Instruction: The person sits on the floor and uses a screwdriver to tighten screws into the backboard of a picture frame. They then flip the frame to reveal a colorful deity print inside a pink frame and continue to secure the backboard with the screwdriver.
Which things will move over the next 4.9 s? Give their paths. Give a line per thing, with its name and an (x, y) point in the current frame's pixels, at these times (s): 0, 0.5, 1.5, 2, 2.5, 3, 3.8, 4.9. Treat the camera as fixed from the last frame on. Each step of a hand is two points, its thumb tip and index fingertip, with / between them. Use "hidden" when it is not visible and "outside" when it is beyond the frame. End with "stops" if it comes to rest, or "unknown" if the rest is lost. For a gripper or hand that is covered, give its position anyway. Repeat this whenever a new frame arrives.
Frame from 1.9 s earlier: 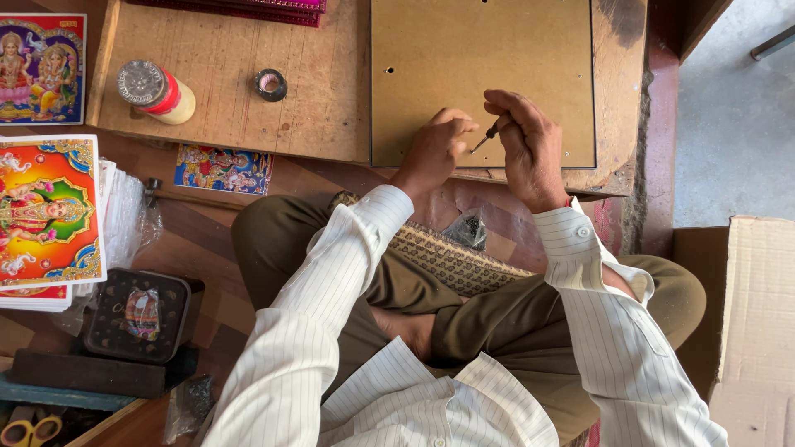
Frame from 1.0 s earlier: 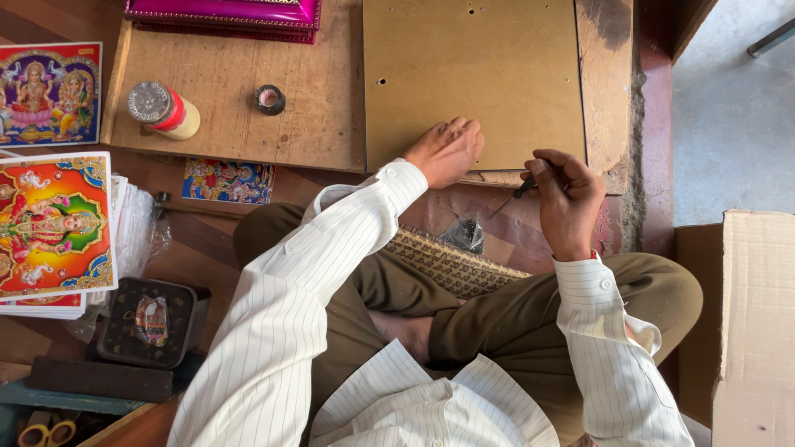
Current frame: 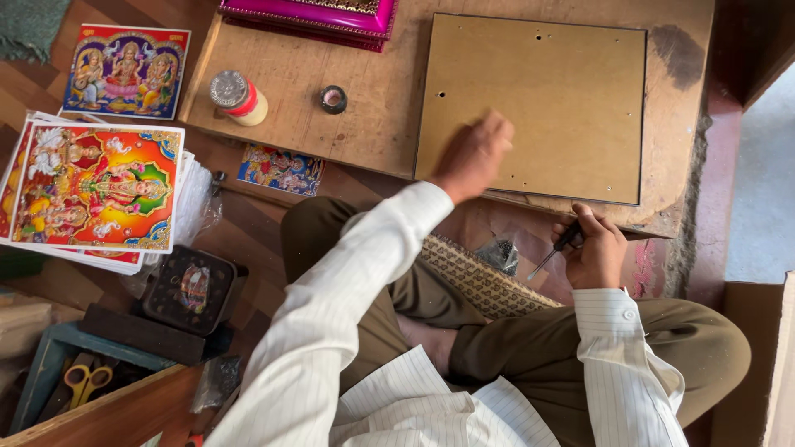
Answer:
black-handled screwdriver: (562, 242) (505, 117) (446, 52) (444, 53) (442, 55) (443, 60) (443, 57) (440, 46)
left hand: (493, 142)/(492, 140) (432, 107)/(434, 92) (458, 80)/(463, 74) (456, 82)/(460, 77) (455, 82)/(461, 76) (457, 84)/(461, 80) (455, 85)/(451, 85) (461, 88)/(446, 90)
right hand: (586, 207)/(576, 208) (510, 93)/(511, 81) (441, 55)/(444, 35) (438, 57)/(441, 38) (436, 59)/(438, 43) (437, 63)/(442, 50) (436, 57)/(431, 34) (433, 61)/(425, 45)

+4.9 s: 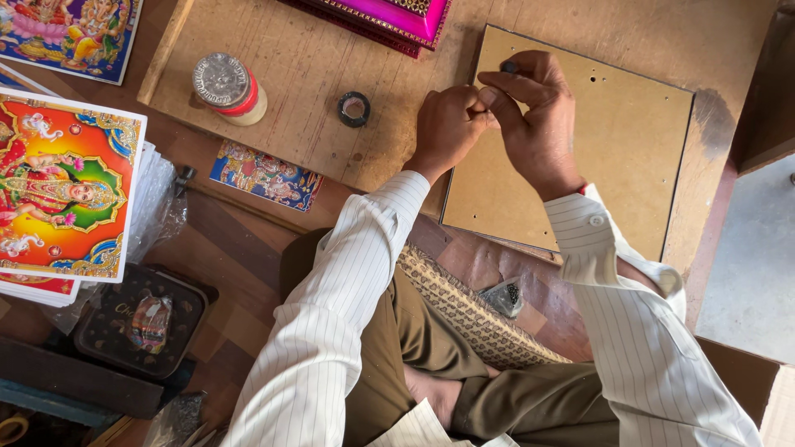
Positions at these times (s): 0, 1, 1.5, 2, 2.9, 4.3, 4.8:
black-handled screwdriver: (502, 79) (602, 221) (554, 309) (539, 277) (635, 202) (524, 179) (529, 182)
picture frame with brown backboard: (571, 144) (571, 144) (571, 144) (570, 152) (601, 160) stops
left hand: (497, 118)/(479, 116) (479, 124)/(479, 126) (473, 108)/(463, 105) (429, 90)/(423, 92) (504, 170)/(506, 149) (509, 185)/(506, 178) (504, 192)/(496, 188)
right hand: (489, 94)/(485, 74) (628, 197)/(628, 168) (566, 281)/(560, 268) (552, 243)/(564, 249) (663, 193)/(688, 160) (516, 175)/(530, 150) (524, 179)/(531, 152)

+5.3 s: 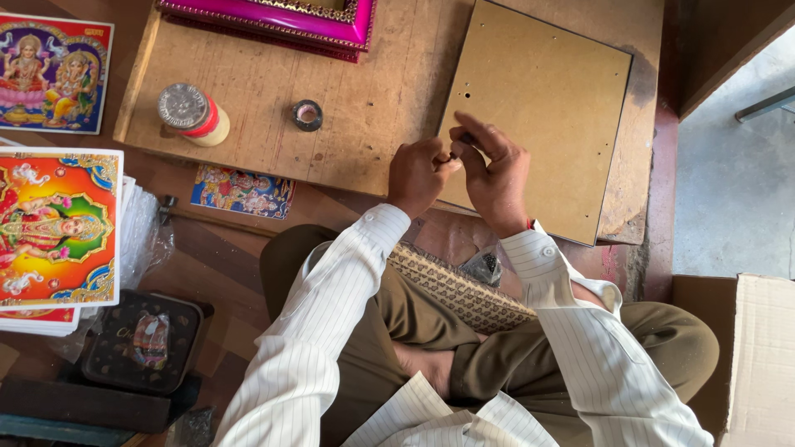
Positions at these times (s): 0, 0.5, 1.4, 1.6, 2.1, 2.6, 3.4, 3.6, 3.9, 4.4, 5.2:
black-handled screwdriver: (461, 144) (461, 149) (580, 234) (604, 282) (569, 280) (571, 277) (564, 155) (500, 100) (489, 71) (480, 75) (478, 75)
left hand: (458, 161)/(441, 163) (454, 160)/(451, 161) (439, 167)/(439, 172) (438, 166)/(434, 169) (422, 141)/(411, 147) (385, 128)/(384, 127) (499, 154)/(494, 131) (496, 115)/(504, 104) (487, 99)/(492, 88) (479, 98)/(480, 89) (478, 100)/(480, 89)
right hand: (457, 145)/(456, 118) (460, 150)/(459, 118) (586, 210)/(590, 191) (617, 248)/(620, 239) (586, 246)/(584, 239) (580, 244)/(586, 236) (576, 134)/(600, 101) (499, 72)/(504, 42) (474, 62)/(476, 38) (478, 78)/(475, 45) (467, 75)/(476, 52)

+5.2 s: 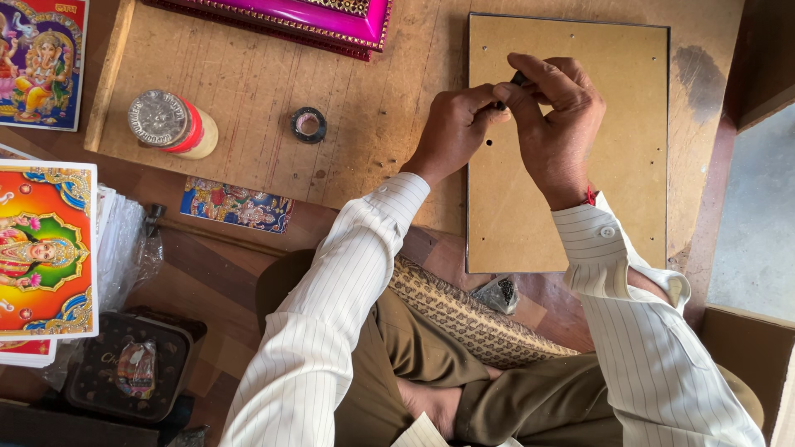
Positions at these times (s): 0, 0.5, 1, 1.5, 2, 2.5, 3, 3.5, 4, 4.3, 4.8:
black-handled screwdriver: (512, 87) (512, 88) (510, 95) (515, 96) (540, 98) (661, 312) (664, 300) (704, 262) (676, 269) (676, 277) (673, 282)
picture frame with brown backboard: (568, 143) (568, 143) (568, 143) (568, 143) (568, 143) (568, 143) (568, 143) (559, 148) (546, 131) stops
left hand: (507, 110)/(511, 96) (504, 107)/(510, 95) (504, 112)/(500, 110) (507, 121)/(487, 113) (496, 119)/(496, 102) (484, 125)/(481, 122) (421, 120)/(426, 111) (451, 242)/(445, 223) (411, 207)/(408, 198) stops
right hand: (498, 86)/(513, 58) (495, 89)/(511, 63) (514, 91)/(511, 56) (511, 94)/(509, 52) (544, 79)/(559, 32) (679, 268)/(683, 258) (711, 290)/(711, 282) (758, 254)/(757, 248) (727, 254)/(718, 243) (716, 258)/(713, 247) (708, 261)/(701, 262)

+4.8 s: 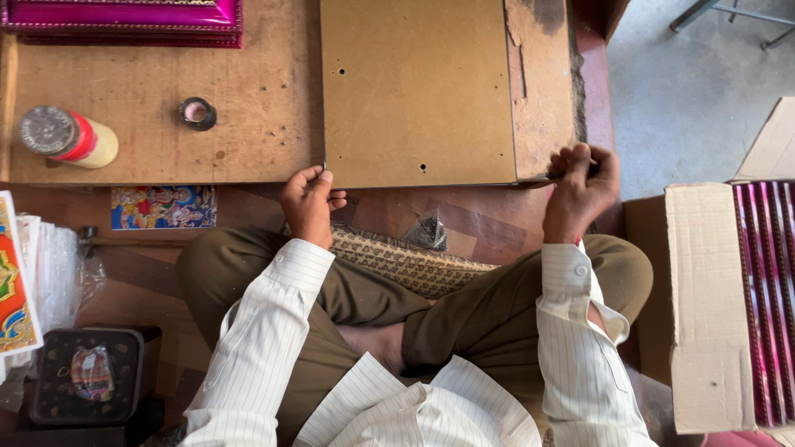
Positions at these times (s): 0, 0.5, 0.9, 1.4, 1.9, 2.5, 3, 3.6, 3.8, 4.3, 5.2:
black-handled screwdriver: (562, 174) (558, 190) (483, 161) (473, 165) (475, 163) (479, 150) (478, 147) (475, 148) (477, 145) (475, 145) (508, 164)
left hand: (327, 172)/(327, 168) (332, 171)/(317, 159) (347, 177)/(339, 166) (345, 174)/(340, 166) (348, 178)/(325, 157) (355, 175)/(328, 157) (355, 175)/(332, 158) (353, 175)/(336, 163) (355, 174)/(336, 162) (396, 174)/(372, 148) (379, 158)/(374, 153)
right hand: (581, 145)/(578, 148) (579, 177)/(584, 175) (490, 149)/(498, 148) (477, 147)/(487, 157) (495, 136)/(492, 156) (503, 120)/(498, 142) (501, 116)/(498, 139) (498, 117)/(497, 139) (499, 114)/(499, 136) (492, 113)/(492, 137) (523, 153)/(529, 154)

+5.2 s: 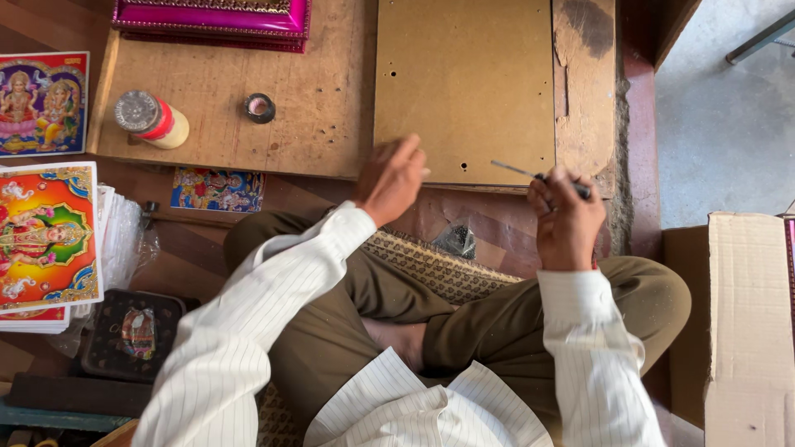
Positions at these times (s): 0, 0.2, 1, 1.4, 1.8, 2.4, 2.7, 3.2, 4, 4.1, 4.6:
black-handled screwdriver: (544, 179) (517, 197) (562, 158) (539, 156) (544, 157) (546, 152) (540, 150) (520, 153) (498, 198) stops
picture frame with brown backboard: (465, 75) (465, 75) (476, 82) (476, 84) (481, 86) (486, 82) (477, 77) (473, 79) (471, 73) (469, 72) (473, 80)
left hand: (418, 164)/(413, 159) (376, 158)/(368, 140) (408, 183)/(404, 175) (407, 179)/(410, 179) (404, 181)/(412, 179) (417, 183)/(409, 168) (469, 179)/(465, 175) (450, 180)/(457, 161) (460, 182)/(458, 164) (463, 181)/(461, 162) (469, 180)/(463, 167)
right hand: (561, 169)/(567, 171) (518, 190)/(526, 191) (565, 145)/(578, 144) (548, 145)/(559, 136) (566, 139)/(558, 148) (567, 132)/(556, 144) (559, 128)/(546, 142) (539, 131)/(536, 142) (486, 184)/(488, 194) (487, 181)/(488, 189) (489, 178)/(490, 182)

